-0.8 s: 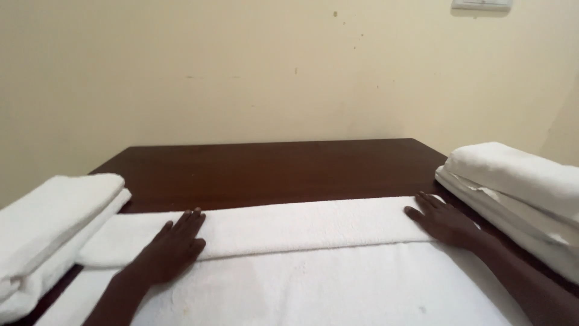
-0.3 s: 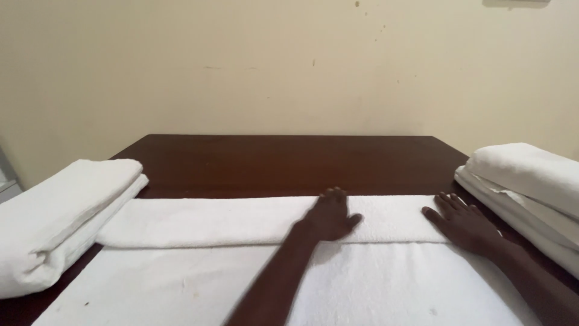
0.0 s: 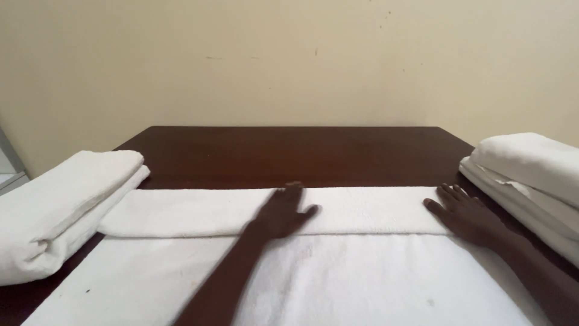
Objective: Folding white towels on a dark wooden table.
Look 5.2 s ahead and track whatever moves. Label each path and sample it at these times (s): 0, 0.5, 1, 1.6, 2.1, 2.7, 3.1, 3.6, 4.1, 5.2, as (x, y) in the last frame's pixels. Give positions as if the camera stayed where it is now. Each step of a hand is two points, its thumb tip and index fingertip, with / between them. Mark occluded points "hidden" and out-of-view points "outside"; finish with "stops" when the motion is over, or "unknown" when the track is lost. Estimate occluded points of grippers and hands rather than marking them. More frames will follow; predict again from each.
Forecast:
white towel: (289, 246) (288, 243) (298, 240) (295, 237) (303, 232) (302, 216) (297, 235) (300, 238) (305, 234) (305, 236)
left hand: (315, 208)/(298, 184) (189, 202)/(161, 185) (235, 210)/(218, 188) (176, 204)/(159, 186) (177, 222)/(177, 182) (154, 194)/(162, 171) (117, 219)/(149, 210) (293, 214)/(280, 188) (241, 203)/(223, 180) (224, 205)/(214, 187)
right hand: (435, 214)/(426, 200) (434, 209)/(429, 194) (376, 211)/(379, 190) (433, 206)/(426, 187) (432, 211)/(412, 179) (451, 189)/(446, 174) (487, 225)/(455, 193) (324, 220)/(332, 193) (431, 205)/(424, 187) (406, 203)/(412, 185)

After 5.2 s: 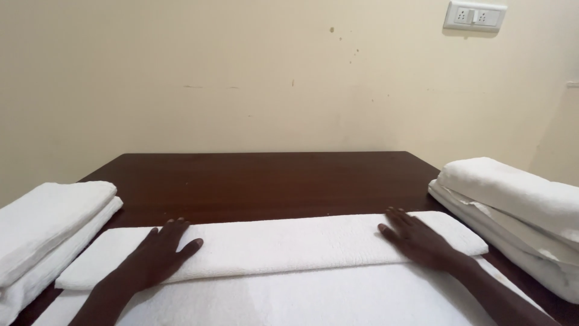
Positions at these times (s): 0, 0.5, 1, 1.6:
left hand: (196, 243)/(186, 223) (195, 246)/(184, 225) (197, 246)/(184, 225) (167, 259)/(163, 219)
right hand: (384, 231)/(388, 212) (398, 230)/(402, 212) (397, 233)/(400, 214) (394, 238)/(376, 208)

